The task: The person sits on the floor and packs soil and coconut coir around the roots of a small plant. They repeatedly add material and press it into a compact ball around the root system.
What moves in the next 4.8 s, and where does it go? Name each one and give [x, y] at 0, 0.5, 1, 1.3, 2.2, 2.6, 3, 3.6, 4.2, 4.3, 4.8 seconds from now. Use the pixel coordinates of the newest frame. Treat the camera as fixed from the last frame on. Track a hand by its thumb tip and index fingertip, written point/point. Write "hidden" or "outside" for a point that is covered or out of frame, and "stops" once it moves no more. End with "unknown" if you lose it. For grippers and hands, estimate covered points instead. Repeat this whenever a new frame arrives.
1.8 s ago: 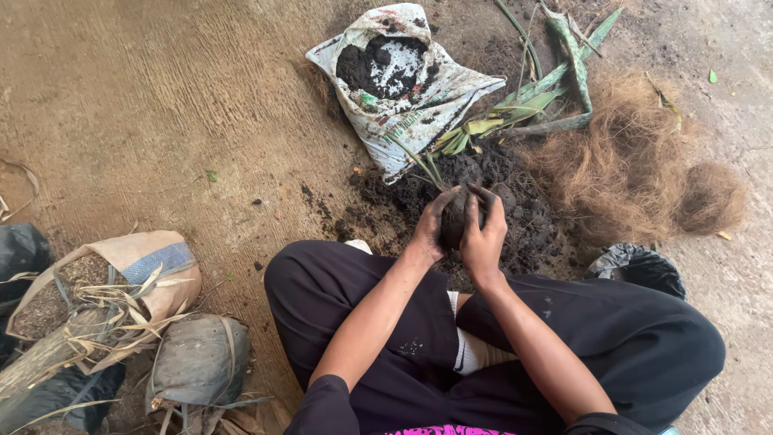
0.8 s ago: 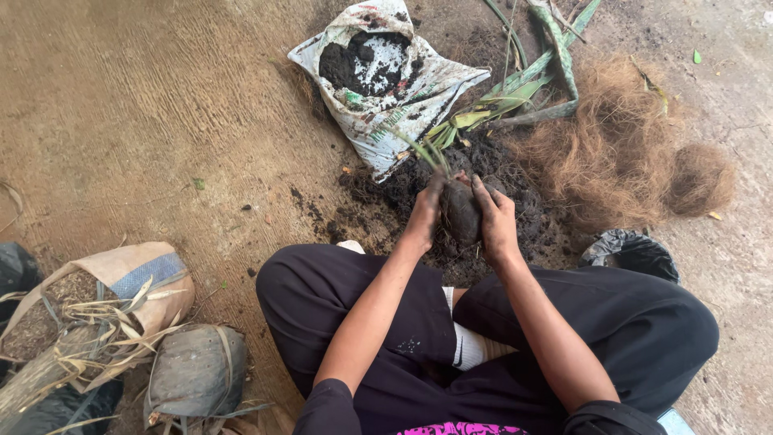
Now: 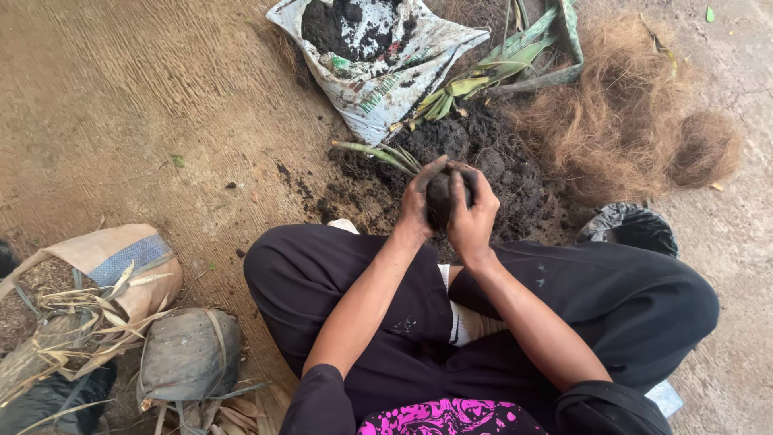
soil ball with small green plant: [442, 197] [441, 197] [459, 213] [474, 223] [529, 253] [547, 276] [553, 260] [564, 281] [561, 278] [562, 276] [559, 263]
left hand: [439, 163]/[446, 167] [418, 159]/[448, 148] [411, 178]/[395, 150] [467, 229]/[470, 208] [559, 280]/[545, 233] [594, 307]/[565, 222] [593, 297]/[569, 233] [573, 312]/[570, 261] [571, 313]/[552, 271] [567, 307]/[554, 272] [562, 314]/[553, 252]
right hand: [461, 173]/[459, 161] [497, 159]/[463, 152] [482, 183]/[451, 182] [498, 196]/[467, 189] [542, 208]/[513, 203] [540, 231]/[512, 222] [586, 227]/[555, 222] [563, 230]/[540, 231] [571, 237]/[540, 227] [574, 236]/[539, 224] [580, 225]/[546, 223]

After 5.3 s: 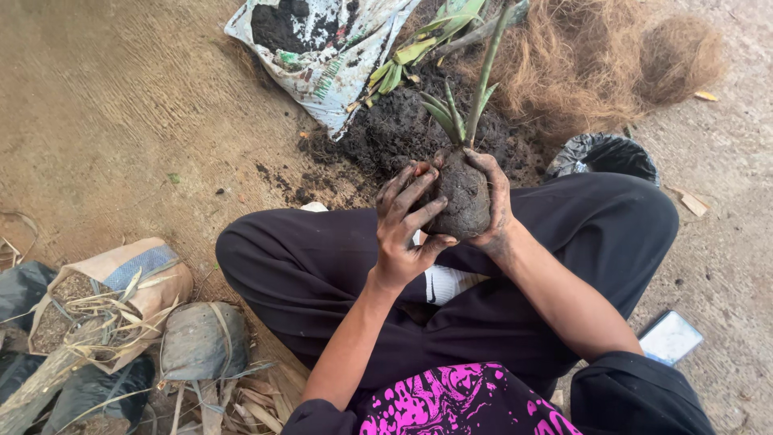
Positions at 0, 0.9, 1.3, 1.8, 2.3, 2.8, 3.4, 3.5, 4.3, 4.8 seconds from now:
soil ball with small green plant: [460, 193] [462, 187] [465, 185] [459, 190] [450, 194] [452, 201] [450, 197] [453, 197] [468, 212] [476, 212]
left hand: [459, 241]/[444, 204] [460, 230]/[463, 202] [457, 223]/[467, 191] [442, 227]/[457, 187] [428, 224]/[445, 182] [420, 223]/[449, 187] [418, 217]/[447, 180] [420, 223]/[441, 180] [460, 253]/[448, 192] [475, 262]/[462, 193]
right hand: [474, 151]/[442, 158] [478, 146]/[449, 151] [479, 147]/[453, 149] [466, 155]/[443, 159] [455, 157]/[440, 160] [452, 163]/[439, 155] [457, 159]/[441, 150] [457, 160]/[441, 152] [484, 184]/[453, 168] [499, 176]/[453, 154]

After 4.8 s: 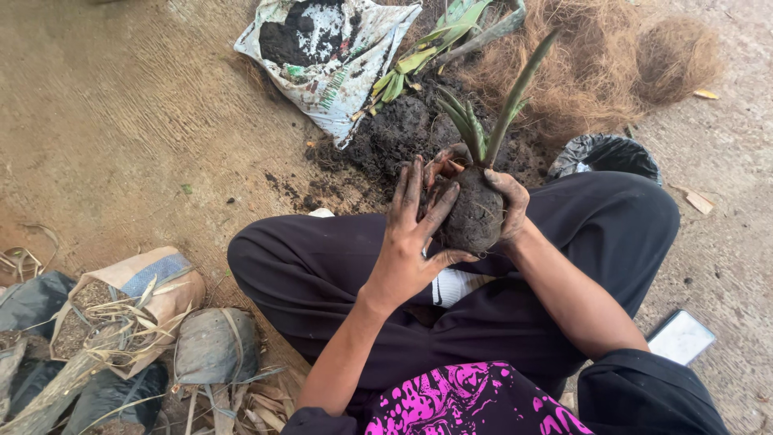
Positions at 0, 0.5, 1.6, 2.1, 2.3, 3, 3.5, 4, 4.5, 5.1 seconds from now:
soil ball with small green plant: [470, 208] [468, 203] [451, 203] [433, 207] [437, 210] [435, 207] [430, 209] [412, 200] [414, 191] [410, 170]
left hand: [471, 257]/[455, 189] [461, 255]/[423, 173] [470, 219]/[420, 140] [382, 182]/[327, 127] [434, 171]/[411, 120] [406, 170]/[411, 135] [391, 177]/[383, 136] [379, 157]/[423, 153] [385, 157]/[410, 163] [386, 148]/[407, 144]
right hand: [490, 171]/[446, 153] [486, 161]/[442, 150] [442, 169]/[423, 172] [435, 172]/[421, 174] [436, 174]/[417, 171] [430, 174]/[422, 171] [424, 184]/[423, 169] [430, 187]/[421, 155] [424, 188]/[429, 160] [423, 173]/[447, 136]

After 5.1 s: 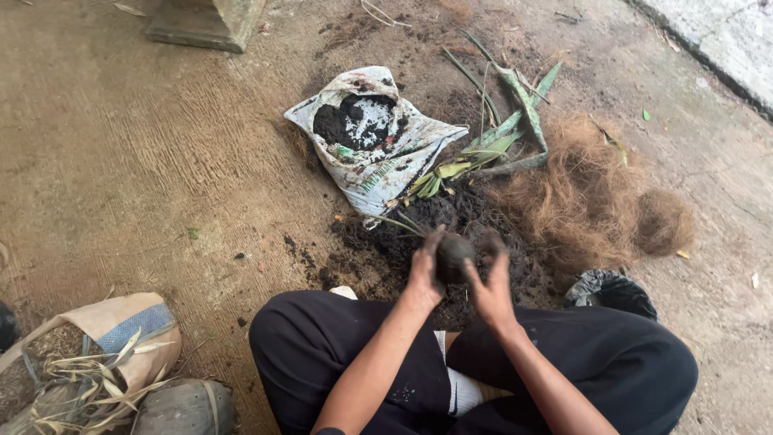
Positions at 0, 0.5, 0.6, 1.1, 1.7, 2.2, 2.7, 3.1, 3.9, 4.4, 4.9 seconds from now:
soil ball with small green plant: [453, 256] [441, 257] [443, 255] [450, 264] [467, 284] [482, 272] [481, 276] [470, 268] [463, 263] [473, 267] [463, 268]
left hand: [439, 232]/[448, 233] [420, 225]/[443, 225] [426, 231]/[445, 230] [430, 230]/[457, 240] [443, 243]/[465, 239] [460, 254]/[460, 226] [487, 272]/[473, 239] [460, 245]/[471, 248] [443, 234]/[475, 235] [454, 243]/[476, 241] [444, 240]/[471, 241]
right hand: [471, 261]/[491, 236] [468, 269]/[497, 230] [477, 266]/[502, 229] [469, 262]/[483, 224] [472, 251]/[467, 250] [487, 244]/[477, 246] [483, 253]/[474, 250] [500, 241]/[487, 244] [477, 268]/[498, 238] [504, 249]/[501, 235] [482, 274]/[497, 243]

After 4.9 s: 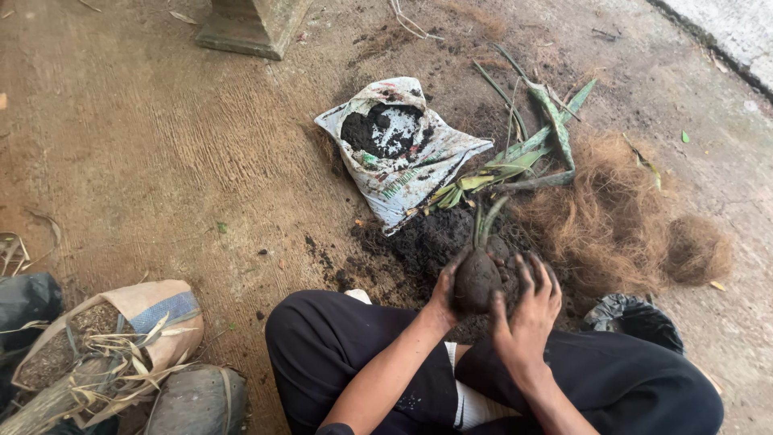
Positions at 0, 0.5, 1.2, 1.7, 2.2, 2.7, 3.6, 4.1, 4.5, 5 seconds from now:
soil ball with small green plant: [477, 279] [475, 279] [475, 281] [479, 285] [487, 281] [489, 296] [478, 285] [483, 288] [476, 276] [467, 279]
left hand: [459, 249]/[486, 252] [457, 256]/[484, 256] [460, 254]/[485, 258] [455, 253]/[492, 260] [462, 255]/[480, 252] [474, 267]/[476, 257] [472, 254]/[480, 255] [466, 253]/[474, 236] [455, 250]/[478, 249] [461, 254]/[476, 254]
right hand: [496, 288]/[515, 257] [474, 292]/[476, 265] [484, 292]/[479, 270] [509, 263]/[522, 248] [521, 263]/[500, 258] [508, 266]/[492, 267] [500, 272]/[510, 249] [512, 267]/[488, 261] [482, 282]/[498, 253] [458, 288]/[480, 255]

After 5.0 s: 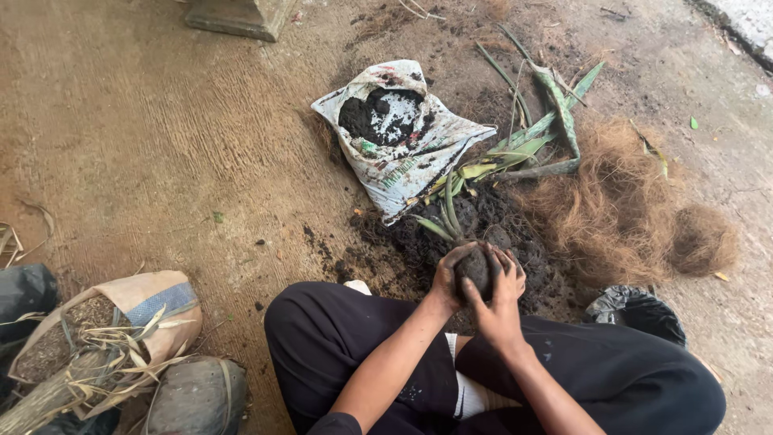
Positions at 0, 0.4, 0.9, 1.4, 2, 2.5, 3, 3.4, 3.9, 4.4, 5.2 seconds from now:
soil ball with small green plant: [472, 271] [482, 278] [475, 275] [465, 269] [483, 276] [486, 275] [457, 256] [448, 254] [441, 250] [424, 242] [449, 253]
left hand: [466, 245]/[481, 245] [477, 258]/[487, 237] [463, 241]/[477, 242] [457, 239]/[469, 241] [477, 252]/[484, 242] [485, 254]/[483, 239] [456, 240]/[454, 233] [440, 234]/[441, 227] [431, 231]/[433, 225] [409, 223]/[410, 220] [439, 235]/[440, 226]
right hand: [464, 281]/[487, 246] [598, 229]/[590, 231] [521, 256]/[524, 236] [522, 249]/[521, 235] [519, 257]/[506, 251] [510, 263]/[495, 253] [465, 287]/[475, 280] [458, 293]/[457, 307] [480, 280]/[482, 291] [508, 272]/[505, 280] [464, 284]/[470, 288]

